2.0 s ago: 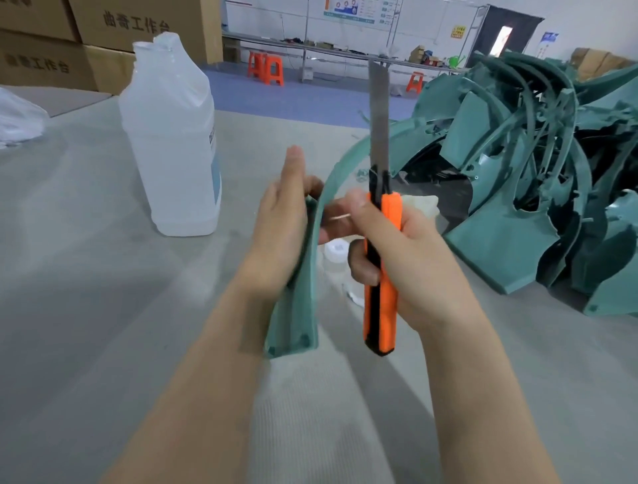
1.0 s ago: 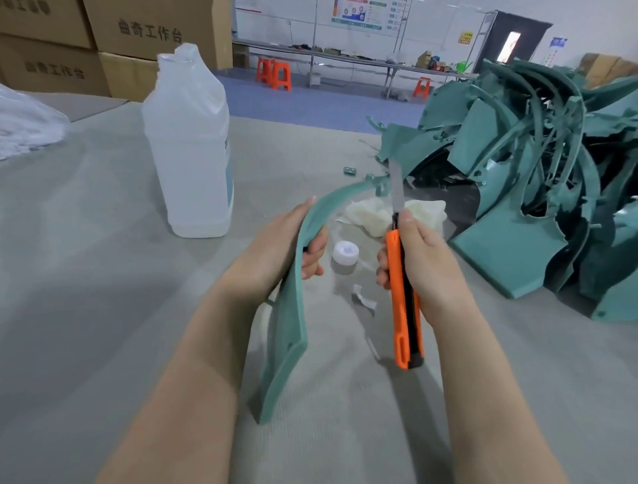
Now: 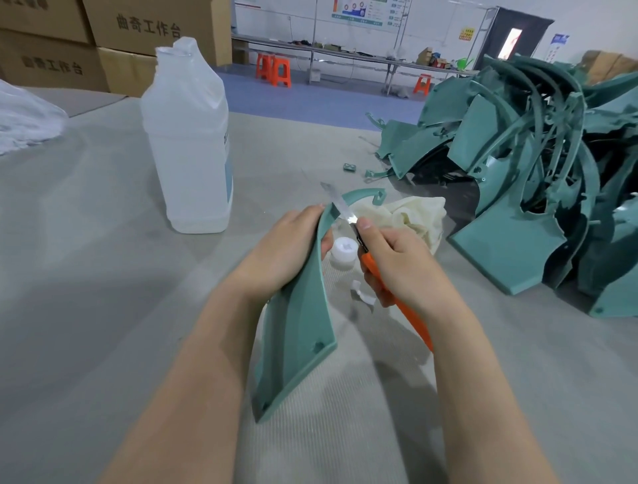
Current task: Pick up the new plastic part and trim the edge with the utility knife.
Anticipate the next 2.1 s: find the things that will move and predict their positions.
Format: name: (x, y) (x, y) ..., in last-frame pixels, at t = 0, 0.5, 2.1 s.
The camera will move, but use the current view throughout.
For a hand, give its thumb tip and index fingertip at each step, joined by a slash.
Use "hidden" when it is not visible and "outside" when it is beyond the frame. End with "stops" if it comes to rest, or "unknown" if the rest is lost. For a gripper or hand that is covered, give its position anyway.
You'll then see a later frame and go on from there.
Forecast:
orange and black utility knife: (377, 267) (367, 276) (371, 283)
left hand: (325, 211)/(319, 246) (313, 217)/(314, 245) (300, 246)/(304, 209)
right hand: (359, 217)/(377, 262) (339, 227)/(364, 274) (338, 240)/(369, 286)

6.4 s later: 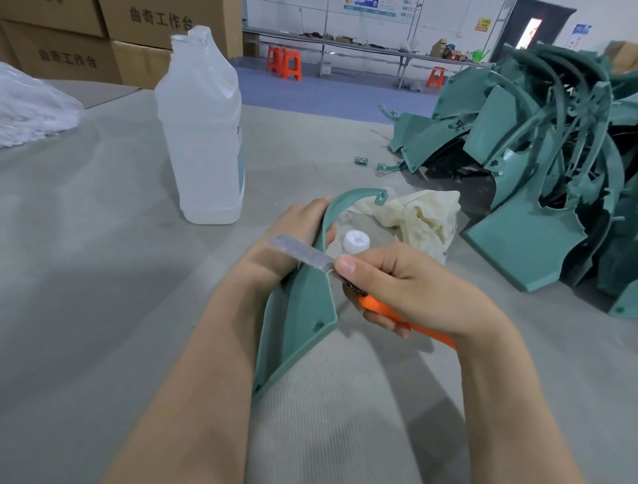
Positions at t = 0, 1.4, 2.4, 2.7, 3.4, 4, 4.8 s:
curved green plastic part: (307, 289) (357, 198) (363, 218) (353, 221) (351, 221) (354, 217) (355, 214)
orange and black utility knife: (371, 297) (414, 262) (397, 266) (383, 267) (381, 268) (361, 275) (361, 277)
left hand: (327, 200)/(332, 235) (325, 219)/(336, 203) (331, 226)/(337, 225) (331, 226)/(336, 223) stops
right hand: (337, 257)/(374, 301) (388, 229)/(405, 237) (390, 210)/(381, 248) (371, 211)/(369, 250) (368, 213)/(371, 252) (346, 219)/(358, 261) (349, 222)/(358, 263)

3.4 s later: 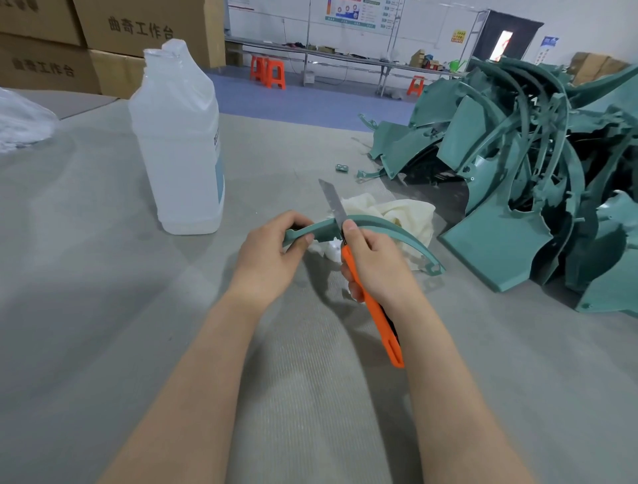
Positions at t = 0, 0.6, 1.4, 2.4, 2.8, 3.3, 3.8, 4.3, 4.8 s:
curved green plastic part: (329, 228) (331, 224) (333, 221) (310, 216) (327, 222) (320, 226) (316, 227) (318, 224) (330, 225)
orange and black utility knife: (359, 273) (339, 281) (339, 283) (370, 282) (369, 288) (363, 295) (366, 301) (355, 307) (360, 299)
left hand: (308, 232)/(315, 229) (307, 232)/(313, 227) (309, 230)/(313, 227) (286, 233)/(300, 215) (293, 241)/(303, 224) (280, 256)/(287, 217) (281, 262)/(282, 209) (278, 258)/(269, 197) (283, 255)/(279, 204)
right hand: (345, 220)/(348, 258) (323, 226)/(335, 267) (325, 229)/(335, 269) (348, 231)/(357, 273) (345, 244)/(363, 285) (340, 259)/(356, 296) (344, 260)/(352, 292) (331, 268)/(341, 301) (344, 252)/(346, 285)

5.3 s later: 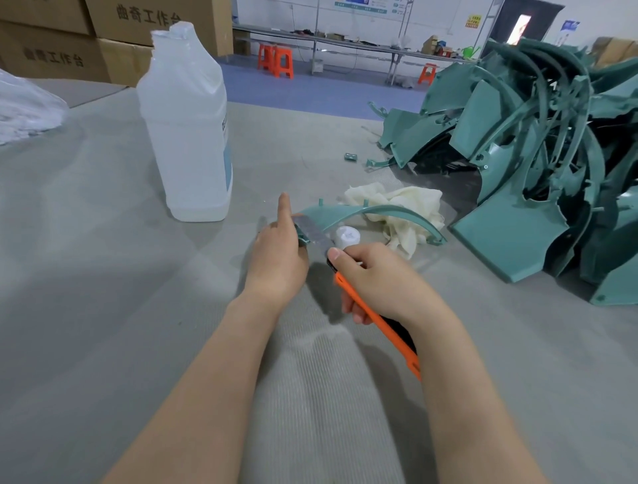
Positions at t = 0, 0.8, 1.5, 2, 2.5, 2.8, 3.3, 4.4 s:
curved green plastic part: (332, 215) (331, 218) (343, 202) (349, 209) (356, 222) (348, 217) (343, 216) (349, 212)
orange and black utility knife: (357, 293) (353, 269) (393, 264) (390, 271) (364, 282) (395, 274) (377, 280) (363, 283)
left hand: (290, 242)/(278, 188) (300, 242)/(317, 214) (310, 226)/(321, 209) (307, 232)/(321, 215) (309, 241)/(324, 221) (308, 236)/(323, 220) (307, 234)/(320, 217) (307, 230)/(320, 213)
right hand: (331, 249)/(344, 285) (313, 235)/(332, 241) (368, 227)/(383, 240) (364, 233)/(381, 246) (336, 253)/(344, 257) (363, 236)/(380, 247) (351, 251)/(361, 255) (339, 255)/(350, 259)

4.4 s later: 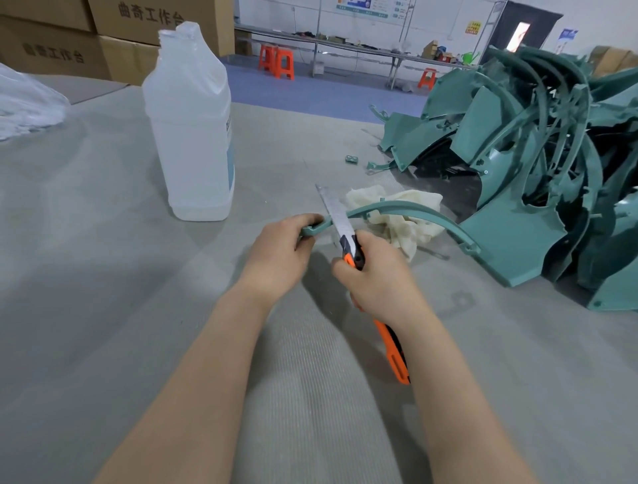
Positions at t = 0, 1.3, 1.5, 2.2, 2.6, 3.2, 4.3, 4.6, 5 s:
curved green plastic part: (351, 214) (325, 169) (322, 174) (318, 181) (314, 185) (310, 186) (327, 180) (339, 180) (376, 200)
orange and black utility knife: (364, 284) (355, 281) (351, 285) (357, 293) (342, 294) (353, 295) (390, 251) (391, 229) (446, 253)
left hand: (309, 231)/(322, 215) (296, 205)/(304, 189) (289, 219)/(306, 215) (279, 219)/(296, 195) (290, 228)/(296, 203) (276, 224)/(292, 194) (305, 193)/(310, 184) (333, 189)/(320, 196) (343, 223)/(353, 199)
right hand: (340, 256)/(352, 260) (319, 229)/(336, 262) (312, 234)/(335, 267) (317, 240)/(339, 271) (302, 244)/(324, 275) (314, 243)/(343, 273) (368, 202)/(370, 224) (359, 187)/(365, 186) (456, 174)/(460, 190)

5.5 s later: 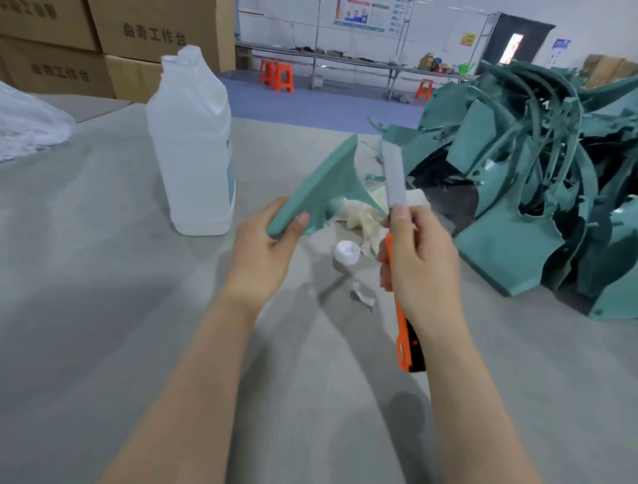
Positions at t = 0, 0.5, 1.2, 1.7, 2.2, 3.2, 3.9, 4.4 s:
curved green plastic part: (329, 188) (351, 209) (353, 208) (304, 87) (306, 208) (311, 221) (319, 224) (317, 219)
orange and black utility knife: (401, 259) (417, 253) (395, 268) (450, 236) (417, 260) (382, 288) (404, 258) (401, 261)
left hand: (305, 210)/(310, 204) (326, 229)/(342, 203) (328, 229)/(342, 203) (272, 125)/(252, 128) (321, 131)/(325, 117) (330, 226)/(343, 223) (332, 227)/(336, 223) (332, 225)/(334, 223)
right hand: (402, 203)/(385, 232) (419, 194)/(403, 239) (382, 210)/(385, 253) (477, 187)/(433, 224) (412, 195)/(397, 211) (363, 225)/(355, 240) (402, 204)/(397, 248) (397, 205)/(390, 250)

